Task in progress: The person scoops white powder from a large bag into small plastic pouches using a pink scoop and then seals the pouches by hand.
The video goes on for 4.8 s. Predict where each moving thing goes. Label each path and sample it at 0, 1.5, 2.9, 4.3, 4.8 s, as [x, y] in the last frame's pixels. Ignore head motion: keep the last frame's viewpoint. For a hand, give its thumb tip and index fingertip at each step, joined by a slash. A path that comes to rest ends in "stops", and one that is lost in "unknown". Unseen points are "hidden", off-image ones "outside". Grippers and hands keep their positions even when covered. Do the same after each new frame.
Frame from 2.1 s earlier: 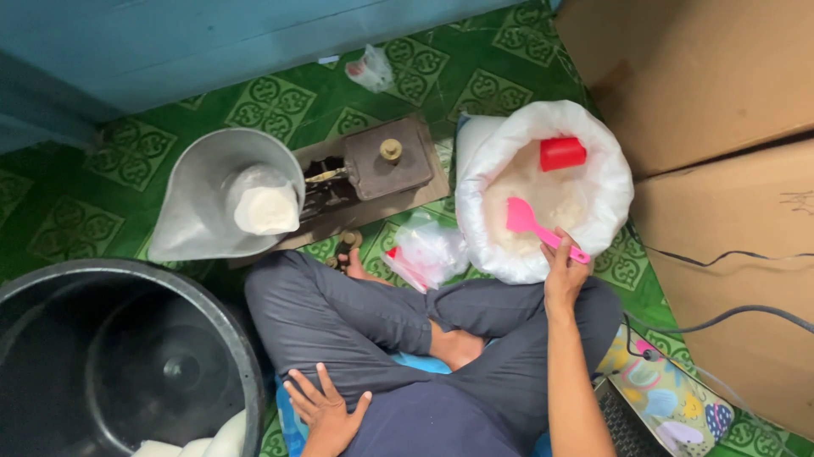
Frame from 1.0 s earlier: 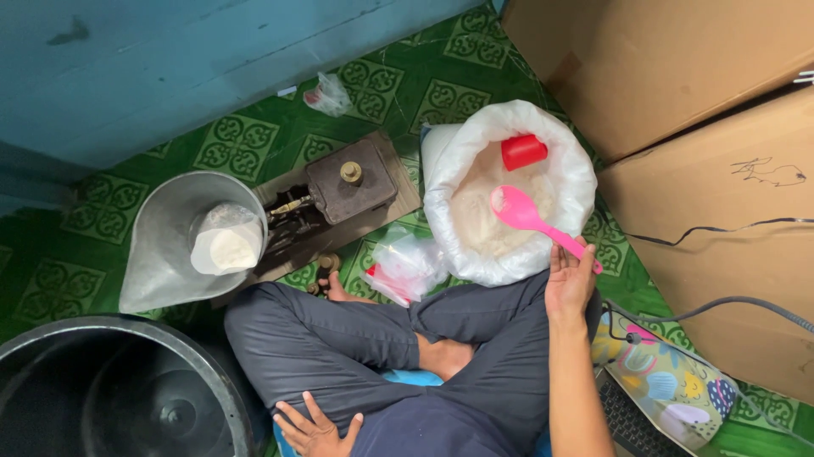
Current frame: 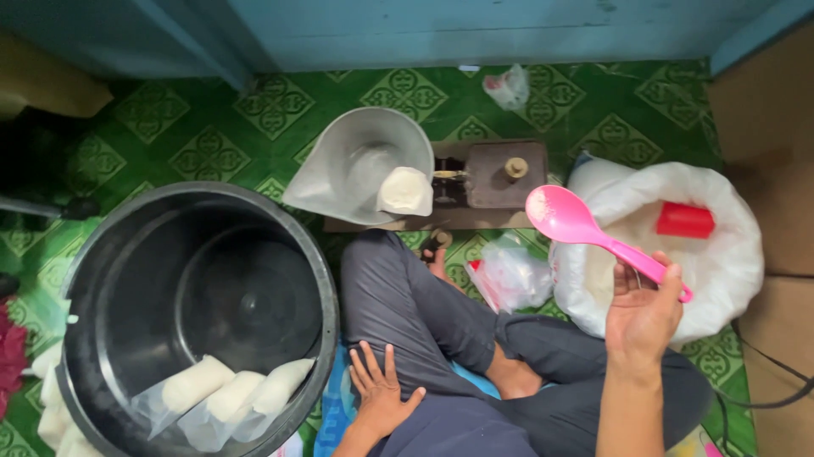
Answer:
pink plastic scoop: [593, 234] [557, 219] [478, 200] [450, 208] [481, 193]
right hand: [677, 269]/[656, 255] [641, 245]/[623, 235] [544, 214]/[530, 208] [499, 231]/[494, 224] [548, 209]/[533, 202]

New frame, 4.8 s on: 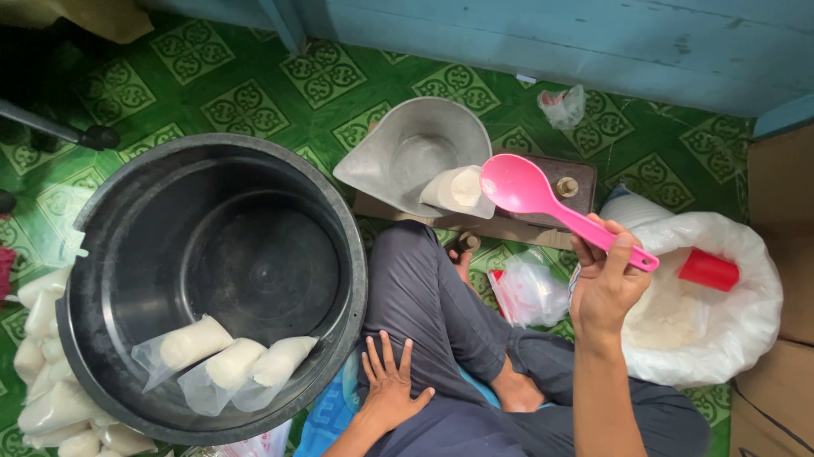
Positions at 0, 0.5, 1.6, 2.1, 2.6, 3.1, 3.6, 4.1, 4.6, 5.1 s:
pink plastic scoop: [553, 206] [588, 221] [715, 338] [677, 325] [662, 317] [652, 312] [652, 314] [653, 316] [681, 331] [689, 338]
right hand: [625, 235]/[605, 225] [666, 256]/[647, 244] [714, 362]/[717, 351] [677, 332]/[672, 324] [671, 322]/[668, 315] [659, 316]/[655, 308] [663, 320]/[694, 312] [664, 322]/[666, 315] [714, 358]/[708, 348] [737, 387]/[722, 372]

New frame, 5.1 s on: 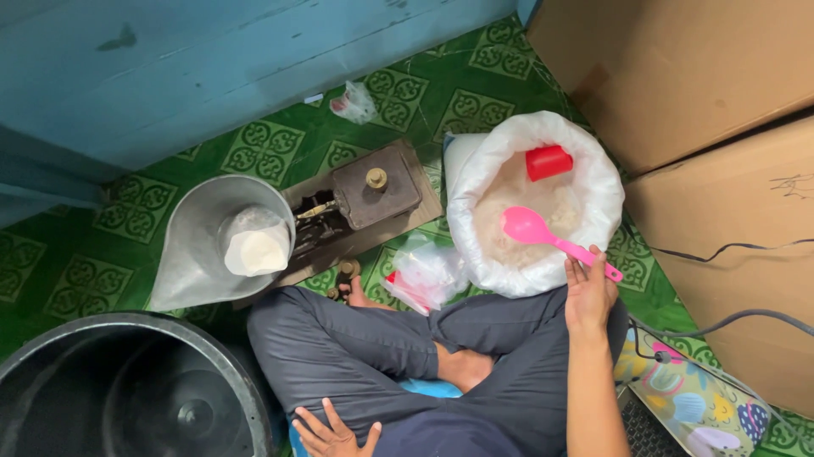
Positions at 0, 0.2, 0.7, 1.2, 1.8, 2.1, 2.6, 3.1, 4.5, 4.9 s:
pink plastic scoop: [551, 237] [540, 237] [464, 214] [372, 222] [304, 264] [302, 263] [413, 201] [537, 231] [523, 234] [523, 234]
left hand: [381, 421]/[323, 399] [382, 421]/[323, 399] [387, 420]/[335, 398] [388, 423]/[339, 396] [388, 421]/[345, 395] [388, 422]/[345, 395] [389, 420]/[341, 395] [384, 421]/[328, 401] [252, 319]/[228, 300] [269, 275]/[259, 270]
right hand: [602, 255]/[591, 248] [596, 251]/[584, 244] [525, 216]/[511, 210] [417, 228]/[409, 218] [311, 298]/[312, 288] [312, 296]/[315, 287] [463, 224]/[456, 211] [553, 231]/[551, 227] [297, 239]/[265, 249] [283, 236]/[274, 237]

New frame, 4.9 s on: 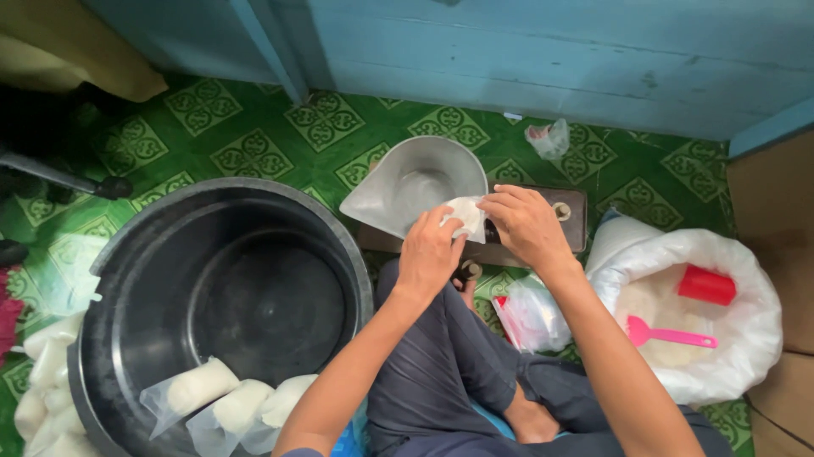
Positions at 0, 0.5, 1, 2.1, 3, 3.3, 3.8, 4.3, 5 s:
plastic pouch full of white powder: [464, 217] [463, 215] [451, 213] [314, 368] [324, 373] [323, 373] [333, 368] stops
clear plastic pouch: hidden hidden hidden hidden hidden hidden hidden [541, 309] [565, 313]
left hand: [463, 237]/[459, 229] [458, 225]/[456, 224] [435, 223]/[436, 221] [289, 395]/[285, 398] [325, 399]/[320, 393] [326, 405]/[319, 382] [484, 389]/[488, 373] [520, 354]/[526, 340] [515, 358]/[520, 342]
right hand: [490, 213]/[484, 209] [491, 208]/[485, 206] [487, 199]/[469, 200] [350, 361]/[332, 363] [323, 384]/[339, 370] [327, 375]/[329, 357] [514, 346]/[508, 334] [543, 343]/[544, 331] [581, 349]/[591, 343]

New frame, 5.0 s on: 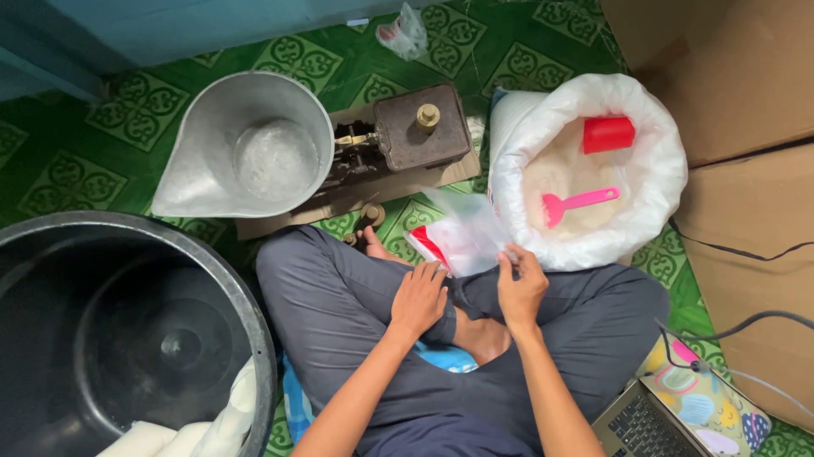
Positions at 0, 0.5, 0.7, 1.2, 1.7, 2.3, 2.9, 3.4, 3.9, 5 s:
pink plastic scoop: [574, 202] [574, 202] [574, 202] [574, 202] [574, 202] [574, 202] [574, 202] [574, 202] hidden [572, 184]
clear plastic pouch: [473, 226] [472, 256] [450, 292] [479, 301] [474, 292] [473, 303] [482, 299] [508, 292] [506, 250] [527, 208]
left hand: [445, 290]/[445, 272] [453, 292]/[446, 264] [459, 300]/[429, 247] [454, 330]/[447, 321] [454, 313]/[453, 300] [480, 303]/[476, 286] [457, 312]/[485, 296] [481, 310]/[505, 280] [492, 272]/[505, 238] [530, 212]/[531, 186]
right hand: [501, 255]/[508, 245] [506, 272]/[504, 266] [478, 308]/[470, 306] [535, 288]/[541, 289] [519, 289]/[545, 264] [486, 312]/[483, 296] [504, 296]/[495, 287] [523, 273]/[519, 271] [544, 202]/[552, 187] [579, 200]/[572, 195]

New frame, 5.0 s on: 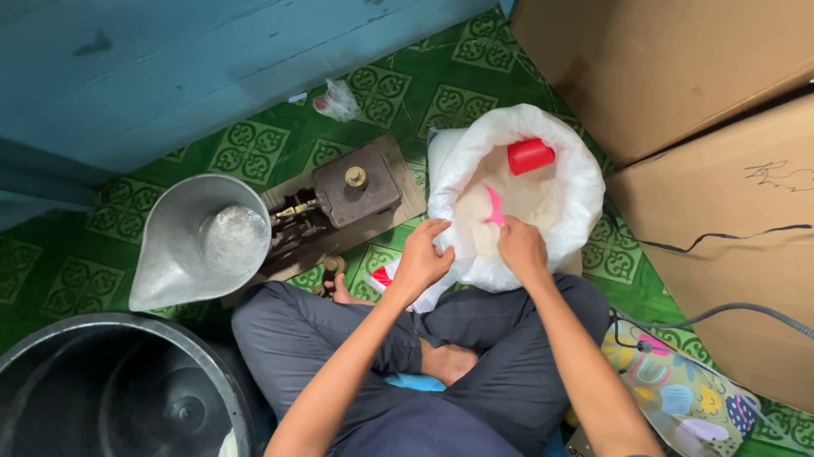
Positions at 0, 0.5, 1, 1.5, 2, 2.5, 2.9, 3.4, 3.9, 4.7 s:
pink plastic scoop: [496, 213] [536, 220] [550, 223] [538, 221] [531, 218] [509, 229] [515, 236] [566, 219] [497, 222] [552, 224]
clear plastic pouch: [448, 248] [460, 243] [473, 239] [479, 233] [484, 235] [480, 237] [480, 239] [475, 243] [458, 248] [476, 232]
left hand: [450, 250]/[450, 226] [466, 233]/[465, 207] [478, 231]/[478, 204] [483, 232]/[485, 208] [484, 235]/[487, 208] [483, 237]/[485, 210] [479, 242]/[483, 216] [470, 244]/[480, 231] [454, 255]/[463, 222] [480, 240]/[482, 206]
right hand: [507, 226]/[504, 220] [554, 232]/[558, 224] [574, 230]/[575, 220] [557, 223]/[561, 217] [549, 216]/[551, 213] [517, 226]/[526, 220] [526, 225]/[545, 219] [581, 224]/[582, 223] [497, 238]/[499, 230] [571, 234]/[574, 227]

